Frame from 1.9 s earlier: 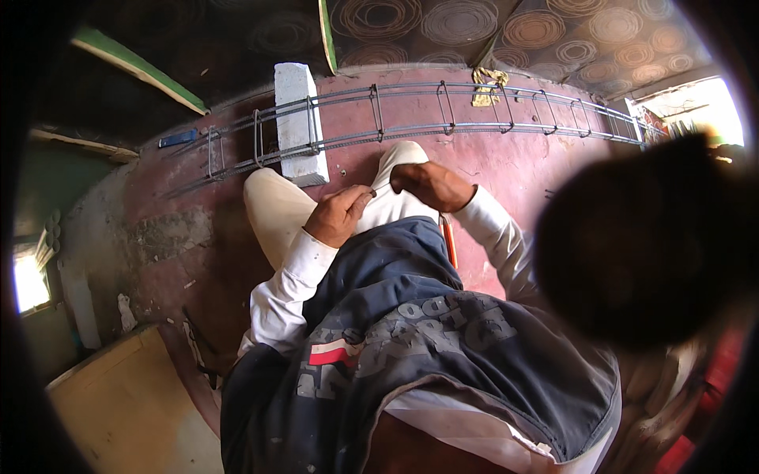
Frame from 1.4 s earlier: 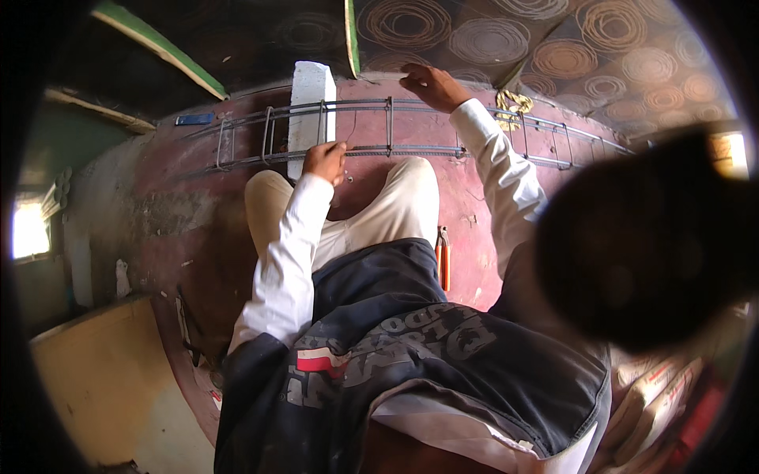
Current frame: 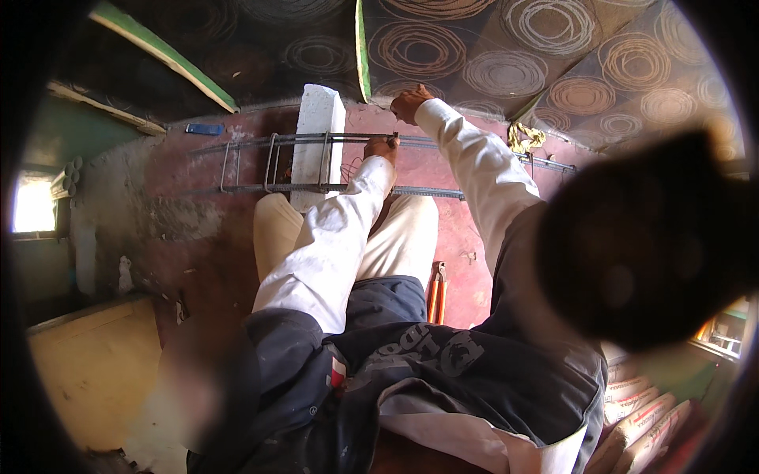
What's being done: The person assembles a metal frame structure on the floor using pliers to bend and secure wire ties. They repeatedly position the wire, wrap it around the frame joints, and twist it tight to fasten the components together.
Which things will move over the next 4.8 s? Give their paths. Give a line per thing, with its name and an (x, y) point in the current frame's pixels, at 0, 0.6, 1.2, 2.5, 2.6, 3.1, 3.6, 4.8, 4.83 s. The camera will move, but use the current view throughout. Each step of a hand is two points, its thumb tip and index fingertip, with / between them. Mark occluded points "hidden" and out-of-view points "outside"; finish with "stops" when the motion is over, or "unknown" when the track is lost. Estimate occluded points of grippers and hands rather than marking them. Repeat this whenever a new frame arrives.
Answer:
thin tie wire: (356, 167) (357, 168) (396, 142) (395, 135) (394, 134) (398, 122) (393, 119) (405, 133) (402, 134)
left hand: (397, 141)/(388, 142) (398, 142)/(389, 145) (398, 136)/(376, 134) (401, 138)/(381, 139) (395, 141)/(383, 128) (391, 121)/(403, 118) (392, 116)/(406, 111) (408, 140)/(400, 135) (405, 142)/(398, 136)
right hand: (400, 114)/(399, 112) (401, 113)/(400, 113) (403, 153)/(408, 145) (399, 131)/(401, 126) (397, 131)/(400, 127) (404, 134)/(400, 128) (401, 129)/(392, 126) (416, 132)/(419, 132) (413, 131)/(415, 131)

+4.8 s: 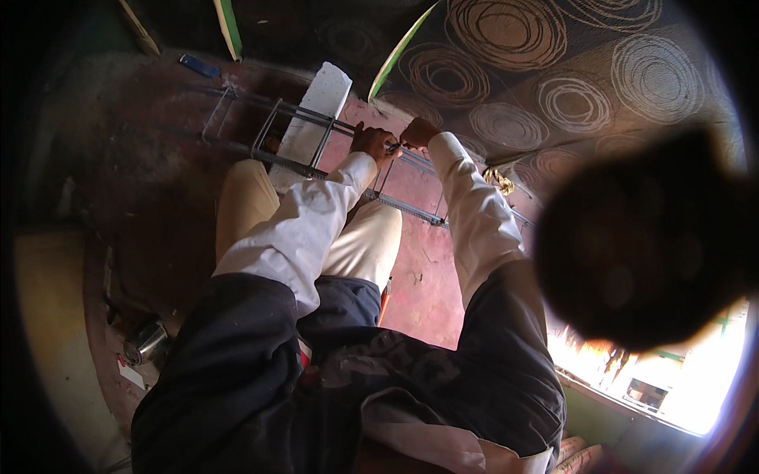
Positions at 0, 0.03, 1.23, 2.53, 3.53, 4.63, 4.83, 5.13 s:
orange-handled pliers: (384, 301) (384, 301) (384, 301) (463, 150) (426, 128) (432, 105) (432, 106) (440, 100)
thin tie wire: (396, 146) (393, 146) (395, 127) (392, 123) (393, 126) (421, 134) (422, 135) (416, 140)
left hand: (398, 154)/(392, 146) (395, 154)/(389, 146) (395, 139)/(390, 136) (395, 136)/(389, 133) (397, 135)/(391, 134) (436, 112)/(428, 113) (437, 112)/(429, 113) (432, 104)/(422, 93)
right hand: (406, 148)/(408, 149) (404, 146)/(405, 146) (396, 288)/(406, 285) (489, 158)/(485, 145) (463, 120)/(446, 110) (463, 54)/(444, 61) (448, 54)/(437, 64) (446, 52)/(439, 65)

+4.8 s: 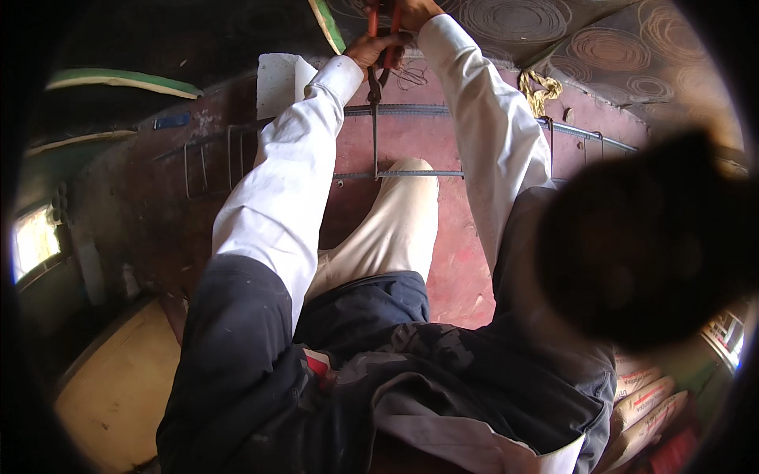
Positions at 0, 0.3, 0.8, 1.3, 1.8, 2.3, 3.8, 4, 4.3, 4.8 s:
orange-handled pliers: (382, 41) (393, 26) (373, 41) (378, 50) (378, 55) (459, 123) (452, 171) stops
thin tie wire: (406, 75) (408, 80) (357, 99) (354, 99) (344, 87) (288, 184) (288, 230) (281, 219) (290, 198) (283, 175)
left hand: (407, 39)/(401, 44) (404, 30)/(384, 24) (400, 40)/(395, 44) (349, 99)/(354, 86) (335, 101)/(335, 83) (291, 179)/(290, 169) (251, 237)/(221, 225) (286, 246)/(282, 228) (279, 223)/(287, 209) (271, 152)/(275, 148)
right hand: outside outside outside outside outside (434, 107)/(448, 105) (297, 190)/(298, 186) (279, 184)/(280, 184) (294, 162)/(298, 159) (346, 156)/(348, 154)

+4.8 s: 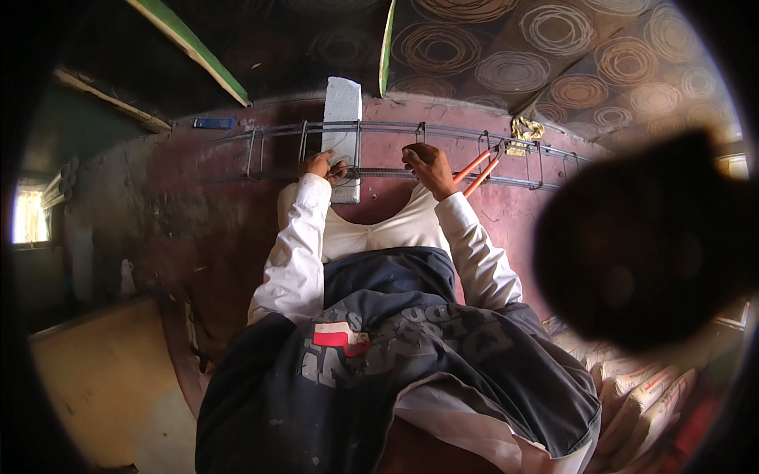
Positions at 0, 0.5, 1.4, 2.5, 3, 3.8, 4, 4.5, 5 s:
thin tie wire: (342, 167) (351, 159) (363, 129) (363, 135) (369, 131) (360, 136) (357, 136) (355, 135) (351, 148)
left hand: (327, 152)/(330, 150) (341, 145)/(344, 138) (367, 132)/(361, 134) (367, 134)/(363, 134) (365, 131)/(351, 136) (362, 131)/(355, 135) (362, 132)/(356, 135) (359, 134)/(352, 137) (347, 141)/(354, 143)
right hand: (407, 150)/(404, 152) (364, 108)/(353, 105) (368, 109)/(369, 109) (373, 110)/(374, 110) (373, 136)/(372, 128) (369, 132)/(369, 131) (364, 132)/(364, 131) (358, 134)/(359, 128) (356, 129)/(361, 128)

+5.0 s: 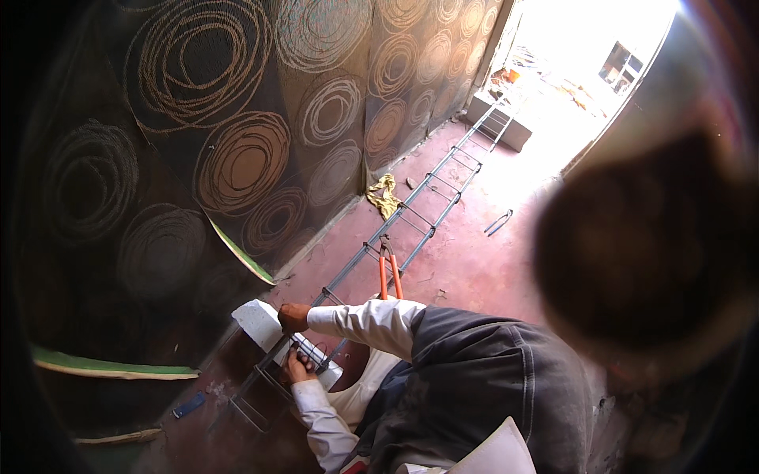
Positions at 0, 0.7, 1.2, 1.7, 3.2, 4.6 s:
orange-handled pliers: (389, 273) (389, 273) (389, 273) (389, 273) (389, 273) (291, 279)
thin tie wire: (299, 347) (269, 330) (266, 328) (274, 306) (265, 328) (254, 318)
left hand: (291, 347)/(297, 343) (247, 316)/(269, 326) (243, 337)/(262, 328) (300, 321)/(291, 321) (288, 326)/(283, 324) (277, 317)/(274, 316)
right hand: (287, 332)/(289, 326) (280, 336)/(281, 322) (278, 330)/(279, 322) (283, 317)/(292, 318) (306, 323)/(297, 313) (289, 247)/(281, 250)

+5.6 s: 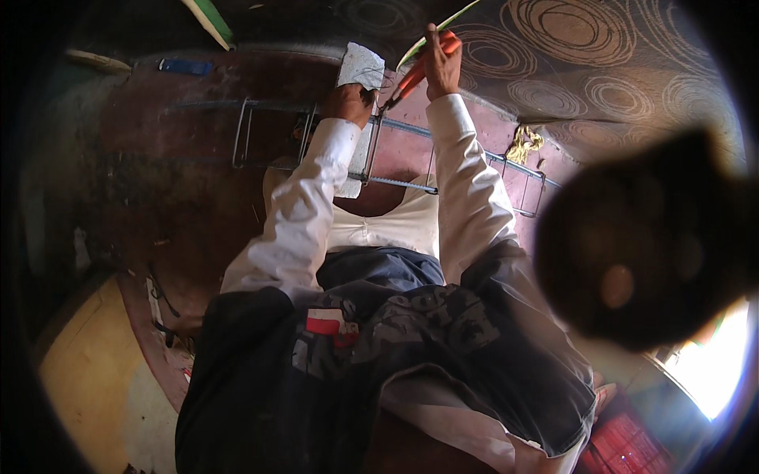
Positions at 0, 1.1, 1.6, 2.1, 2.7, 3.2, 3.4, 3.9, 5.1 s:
orange-handled pliers: (416, 73) (404, 56) (394, 67) (409, 75) (446, 171) (436, 183) stops
thin tie wire: (368, 90) (387, 119) (353, 114) (345, 125) (324, 200) (334, 205) (324, 219) (289, 208) (278, 194)
left hand: (382, 97)/(369, 87) (425, 74)/(418, 76) (407, 83)/(392, 80) (363, 115)/(359, 112) (329, 169)/(332, 165) (338, 193)/(337, 190) (320, 209)/(318, 206) (272, 219)/(265, 204) (277, 186)/(282, 182)
right hand: (428, 29)/(437, 37) (432, 9)/(401, 11) (395, 4)/(395, 18) (432, 8)/(432, 20) (402, 218)/(401, 205) (368, 181)/(362, 179) (353, 187)/(350, 188) (303, 186)/(303, 185) (368, 146)/(404, 124)

